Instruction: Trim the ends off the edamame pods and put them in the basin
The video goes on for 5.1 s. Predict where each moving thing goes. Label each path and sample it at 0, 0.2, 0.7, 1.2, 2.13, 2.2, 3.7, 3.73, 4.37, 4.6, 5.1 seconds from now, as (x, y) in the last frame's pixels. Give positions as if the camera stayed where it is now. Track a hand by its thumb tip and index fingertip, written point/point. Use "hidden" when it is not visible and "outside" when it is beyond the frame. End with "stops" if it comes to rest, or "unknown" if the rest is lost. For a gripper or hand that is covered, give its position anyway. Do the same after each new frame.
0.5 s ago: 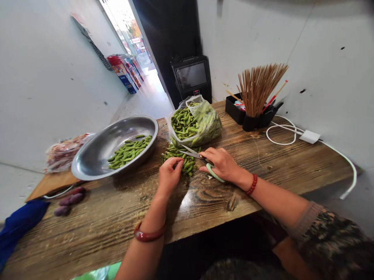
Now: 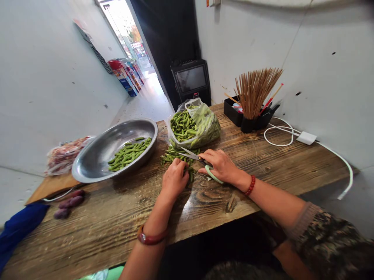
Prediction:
left hand: (186, 172)/(190, 170) (185, 170)/(186, 164) (185, 165)/(186, 162) (187, 166)/(188, 162) (178, 162)/(175, 161) (178, 162)/(174, 161) (181, 163)/(177, 164) (179, 163)/(175, 164) (174, 163)/(172, 164) (183, 168)/(182, 168) (180, 166)/(176, 165)
right hand: (200, 172)/(198, 158) (200, 171)/(198, 157) (198, 178)/(194, 161) (198, 180)/(193, 163) (199, 174)/(198, 159) stops

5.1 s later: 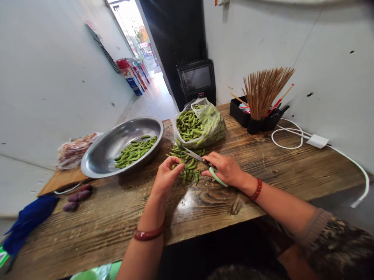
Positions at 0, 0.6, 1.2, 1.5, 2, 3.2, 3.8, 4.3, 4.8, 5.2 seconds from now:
left hand: (185, 165)/(181, 164) (191, 167)/(190, 165) (193, 169)/(194, 167) (191, 168)/(191, 166) (183, 162)/(179, 162) (179, 159)/(176, 159) (179, 159)/(178, 155) (183, 160)/(180, 163) (190, 165)/(191, 162) (191, 166)/(192, 165)
right hand: (203, 174)/(201, 161) (202, 182)/(199, 164) (203, 181)/(199, 165) (204, 179)/(200, 165) (205, 171)/(205, 157) (204, 179)/(201, 164) (205, 177)/(202, 164) (205, 178)/(201, 165) (204, 179)/(200, 164) (204, 182)/(200, 166)

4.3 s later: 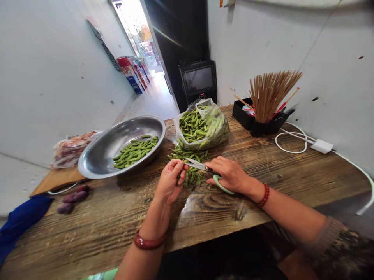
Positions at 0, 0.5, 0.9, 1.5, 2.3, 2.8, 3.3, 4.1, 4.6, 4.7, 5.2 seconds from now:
handful of edamame pods: (179, 173) (183, 170) (184, 171) (184, 170) (174, 174) (179, 170) (184, 166) (187, 171) (183, 169) (183, 169) (186, 170)
left hand: (186, 162)/(183, 165) (194, 167)/(194, 164) (195, 169)/(196, 167) (195, 169)/(195, 168) (180, 161)/(180, 168) (192, 177)/(189, 180) (189, 167)/(190, 168) (197, 171)/(200, 172) (187, 167)/(184, 165) stops

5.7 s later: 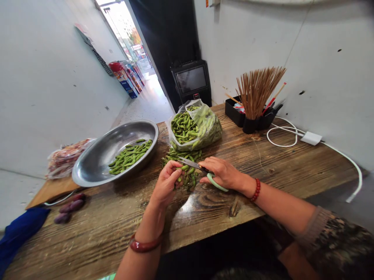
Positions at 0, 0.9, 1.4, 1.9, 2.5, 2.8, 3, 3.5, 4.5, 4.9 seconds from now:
handful of edamame pods: (180, 172) (180, 173) (172, 172) hidden hidden hidden hidden hidden hidden hidden
left hand: (184, 169)/(181, 168) (183, 169)/(180, 168) (176, 166)/(173, 164) (122, 143)/(119, 142) (174, 169)/(181, 167) (177, 168)/(181, 167) (180, 164)/(180, 165) (185, 166)/(184, 164) (192, 169)/(192, 167) (185, 166)/(181, 165)
right hand: (201, 182)/(198, 167) (201, 184)/(197, 169) (201, 173)/(200, 161) (201, 173)/(199, 161) (201, 173)/(198, 161) (201, 173)/(198, 162) (201, 173)/(199, 161) (200, 178)/(198, 162) (200, 182)/(196, 168) (201, 176)/(199, 164)

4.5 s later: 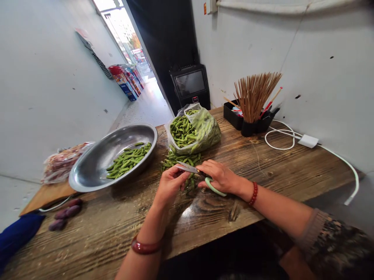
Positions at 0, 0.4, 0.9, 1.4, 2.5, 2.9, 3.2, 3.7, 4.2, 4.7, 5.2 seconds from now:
green-handled scissors: (201, 173) (203, 167) (201, 173) (201, 174) (202, 169) (203, 167) (203, 169) (202, 171) (202, 171) (203, 166) (203, 167)
left hand: (191, 173)/(191, 171) (184, 170)/(180, 169) (185, 170)/(182, 168) (187, 171)/(184, 169) (188, 170)/(188, 170) (190, 171)/(187, 166) (186, 167)/(188, 165) (190, 169)/(191, 167) (191, 170)/(192, 168) (182, 166)/(180, 165) (183, 167)/(180, 166)
right hand: (199, 187)/(195, 172) (200, 180)/(198, 167) (199, 188)/(195, 171) (199, 186)/(195, 172) (199, 180)/(198, 167) (200, 178)/(199, 165) (200, 180)/(198, 166) (199, 187)/(196, 169) (199, 185)/(197, 169) (200, 178)/(199, 164) (199, 183)/(197, 165)

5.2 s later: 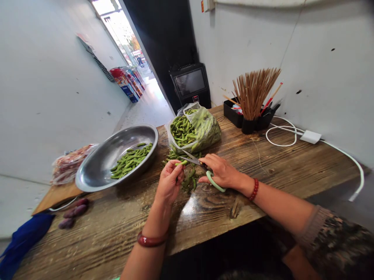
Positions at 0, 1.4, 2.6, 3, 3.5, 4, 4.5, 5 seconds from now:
handful of edamame pods: (180, 165) (178, 170) (182, 165) (180, 169) (181, 170) (180, 170) (176, 172) (176, 174)
left hand: (184, 166)/(180, 165) (188, 167)/(186, 168) (186, 166)/(187, 162) (188, 168)/(183, 168) (193, 169)/(188, 168) (191, 169)/(188, 167) (184, 165)/(179, 165) (182, 165)/(178, 165)

